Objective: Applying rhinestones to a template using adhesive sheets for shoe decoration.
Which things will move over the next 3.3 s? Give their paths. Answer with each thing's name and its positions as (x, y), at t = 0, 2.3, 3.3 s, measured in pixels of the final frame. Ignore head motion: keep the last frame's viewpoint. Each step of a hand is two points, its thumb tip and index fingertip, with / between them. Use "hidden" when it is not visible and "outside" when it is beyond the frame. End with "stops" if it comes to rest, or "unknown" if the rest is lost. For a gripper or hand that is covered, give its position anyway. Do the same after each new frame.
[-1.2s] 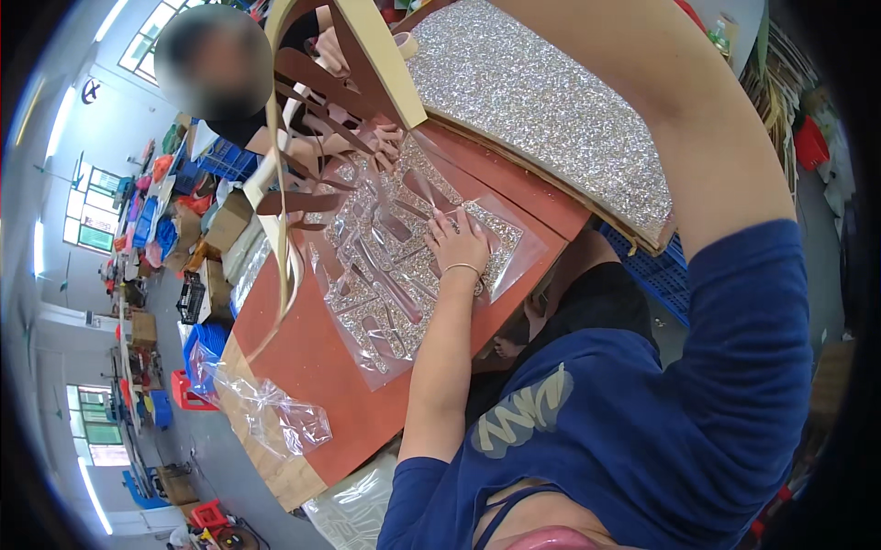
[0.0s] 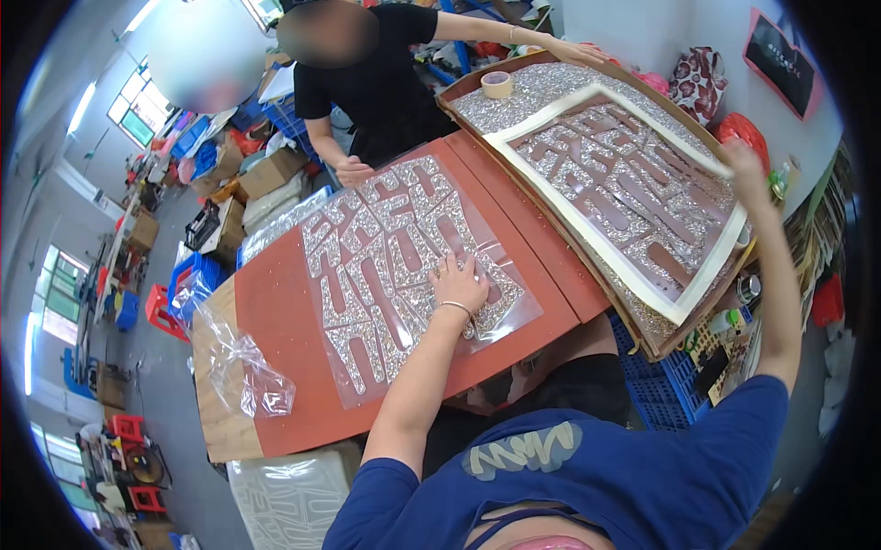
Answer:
brown cut-out template with cream border: (622, 190) (563, 192) (565, 211)
adhesive sheet with rhinestone patterns: (406, 272) hidden (373, 306)
right hand: (731, 168)/(729, 153) (617, 263)/(612, 252) (626, 270)/(622, 266)

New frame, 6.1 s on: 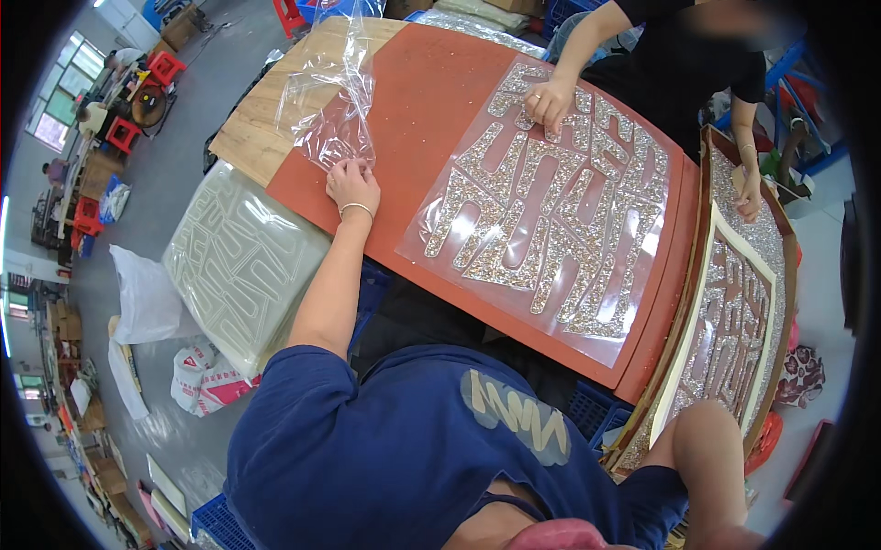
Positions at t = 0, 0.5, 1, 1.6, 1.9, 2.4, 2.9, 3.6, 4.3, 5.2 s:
clear plastic cover film: (335, 96) (330, 82) (324, 63) (584, 115) (615, 145) (618, 167) (621, 189) (593, 203) (586, 221) (593, 224)
left hand: (368, 172)/(363, 167) (363, 169)/(359, 167) (355, 146)/(348, 149) (524, 139)/(473, 89) (519, 139)/(502, 131) (515, 144)/(511, 158) (481, 184)/(475, 192) (413, 184)/(410, 192) (422, 224)/(411, 227) (392, 221)/(402, 241)

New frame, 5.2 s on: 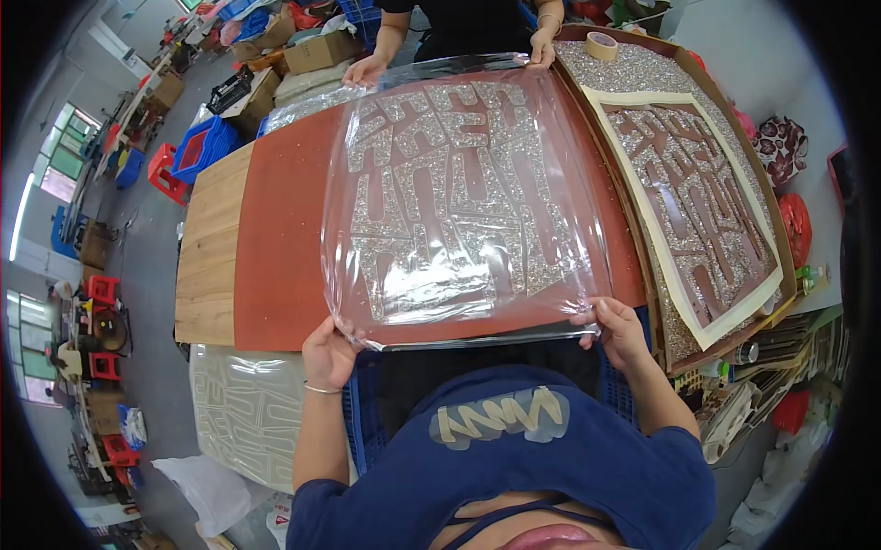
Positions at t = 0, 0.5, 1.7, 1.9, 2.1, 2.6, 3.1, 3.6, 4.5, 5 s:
clear plastic cover film: (461, 203) (459, 204) (436, 200) (446, 205) (445, 198) (468, 213) (470, 217) (466, 210) (458, 197) (458, 197)
left hand: (328, 311)/(345, 321) (349, 323)/(350, 334) (322, 320)/(334, 322) (331, 315)/(335, 319) (341, 319)/(343, 317) (347, 319)/(349, 326) (348, 320)/(347, 325) (351, 321)/(347, 326) (355, 349)/(360, 325) (358, 274)/(352, 258)
right hand: (602, 303)/(585, 305) (600, 298)/(585, 303) (604, 283)/(591, 289) (601, 285)/(589, 290) (600, 269)/(589, 273) (601, 275)/(600, 272) (595, 283)/(602, 270) (583, 284)/(586, 276) (447, 234)/(434, 197) (394, 280)/(377, 258)

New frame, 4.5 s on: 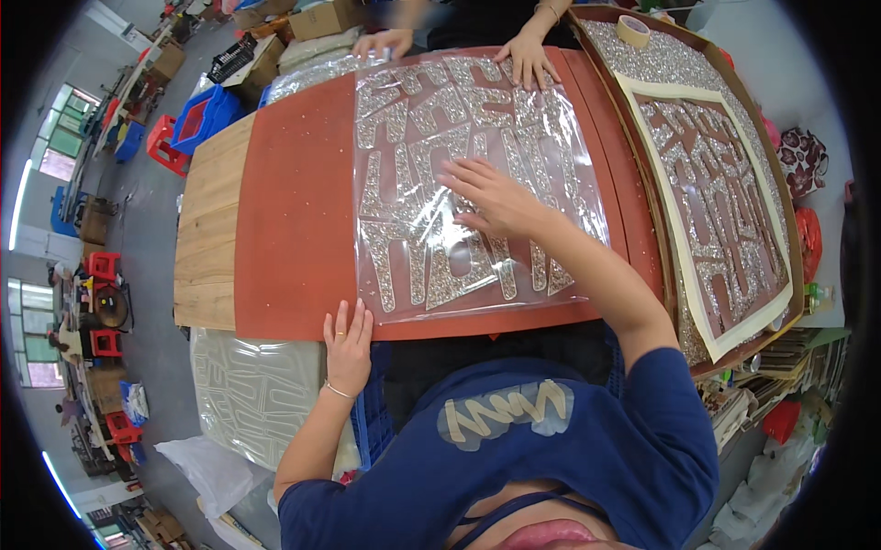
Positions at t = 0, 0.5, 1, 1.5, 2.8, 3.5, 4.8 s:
left hand: (361, 338)/(366, 313) (365, 259)/(359, 241) (382, 186)/(350, 176) (429, 273)/(395, 243) unknown
right hand: (464, 220)/(452, 179) (404, 268)/(386, 244) (549, 192)/(564, 164) (550, 317)/(562, 281) (431, 181)/(421, 160) (491, 315)/(487, 276) (611, 250)/(625, 233)

